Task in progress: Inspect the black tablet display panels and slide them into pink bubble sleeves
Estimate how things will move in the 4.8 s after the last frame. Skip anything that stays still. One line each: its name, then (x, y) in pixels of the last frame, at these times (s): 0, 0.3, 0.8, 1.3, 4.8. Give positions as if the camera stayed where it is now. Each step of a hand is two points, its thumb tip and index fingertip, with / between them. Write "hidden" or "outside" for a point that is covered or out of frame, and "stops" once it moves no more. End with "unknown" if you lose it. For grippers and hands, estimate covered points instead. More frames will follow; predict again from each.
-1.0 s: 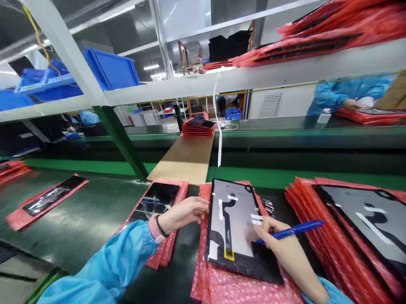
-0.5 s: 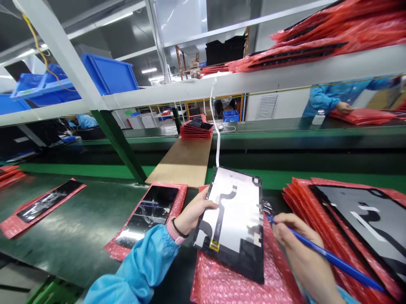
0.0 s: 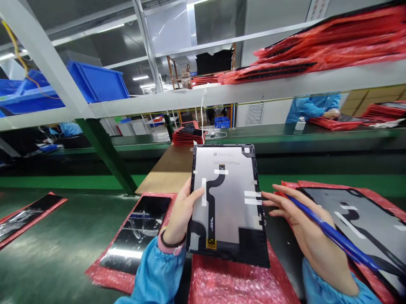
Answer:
blue pen: (327, 229) (304, 218) (304, 214) (312, 222) hidden
left hand: (205, 186)/(205, 174) (207, 186)/(204, 171) (203, 186)/(200, 172) (205, 189)/(204, 175) (195, 201)/(196, 207)
right hand: (281, 198)/(274, 186) (259, 198)/(253, 193) (259, 199)/(258, 196) (261, 198)/(262, 211) unknown

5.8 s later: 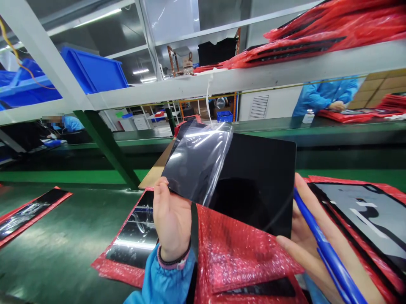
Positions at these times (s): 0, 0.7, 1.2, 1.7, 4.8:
black tablet display panel: (232, 177) (223, 190) (214, 207) (219, 225) (277, 239)
blue pen: (327, 252) (336, 272) (350, 290) (353, 288) hidden
right hand: (275, 230)/(292, 180) (263, 237)/(258, 216) (279, 250)/(269, 230) (278, 244)/(265, 238) unknown

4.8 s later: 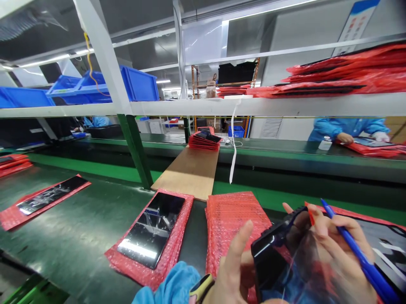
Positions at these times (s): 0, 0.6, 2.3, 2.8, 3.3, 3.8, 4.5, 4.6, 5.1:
black tablet display panel: (295, 262) (287, 268) (292, 275) (253, 269) (244, 231) (246, 234) (241, 234) (240, 234) (180, 229)
blue pen: hidden (348, 242) (333, 230) (324, 227) (291, 232) (302, 242) (295, 260) (297, 261) (327, 272)
pink bubble sleeve: (233, 221) (233, 221) (233, 221) (233, 221) (233, 221) (233, 221) (257, 283) (256, 283) (176, 274)
left hand: outside/(250, 222) (244, 234)/(245, 206) (231, 209)/(233, 188) (221, 223)/(207, 195) (217, 190)/(215, 186) (215, 208)/(207, 195) (225, 216)/(223, 204) (225, 214)/(221, 199) (167, 215)/(172, 200)

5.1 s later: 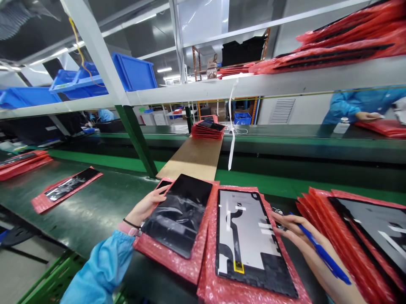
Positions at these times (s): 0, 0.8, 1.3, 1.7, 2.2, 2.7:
black tablet display panel: (180, 212) (162, 210) (167, 208) stops
black tablet display panel: (249, 236) (249, 236) (249, 236) (249, 235) (254, 241) (262, 228)
blue pen: (320, 251) (309, 252) (303, 253) (310, 251) (382, 283) outside
pink bubble sleeve: (174, 249) (156, 246) (162, 232) stops
left hand: (168, 200)/(173, 186) (160, 197)/(161, 190) (218, 227)/(220, 214) (224, 211)/(223, 209) (236, 222)/(241, 209) (239, 203)/(236, 186)
right hand: (289, 229)/(283, 218) (281, 227)/(270, 230) (264, 240)/(285, 259) (268, 231)/(284, 252) (317, 223)/(303, 226) (321, 216)/(304, 205)

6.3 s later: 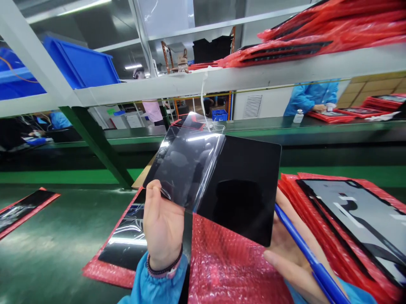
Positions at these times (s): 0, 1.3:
black tablet display panel: (214, 177) (210, 203)
blue pen: (311, 258) (370, 275)
right hand: (285, 242)/(274, 178) (284, 226)/(264, 231)

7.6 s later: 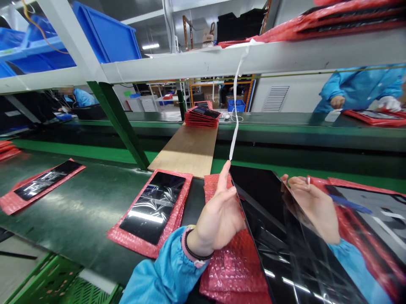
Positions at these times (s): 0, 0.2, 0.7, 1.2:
black tablet display panel: (289, 241) (286, 241) (283, 241) (247, 232)
blue pen: (346, 203) (347, 203) (321, 198) (267, 188)
left hand: (237, 187)/(228, 162) (237, 188)/(229, 163) (236, 188)/(227, 166) (213, 205)/(211, 207)
right hand: (297, 184)/(307, 181) (296, 184)/(304, 180) (287, 186)/(294, 173) (253, 181)/(260, 178)

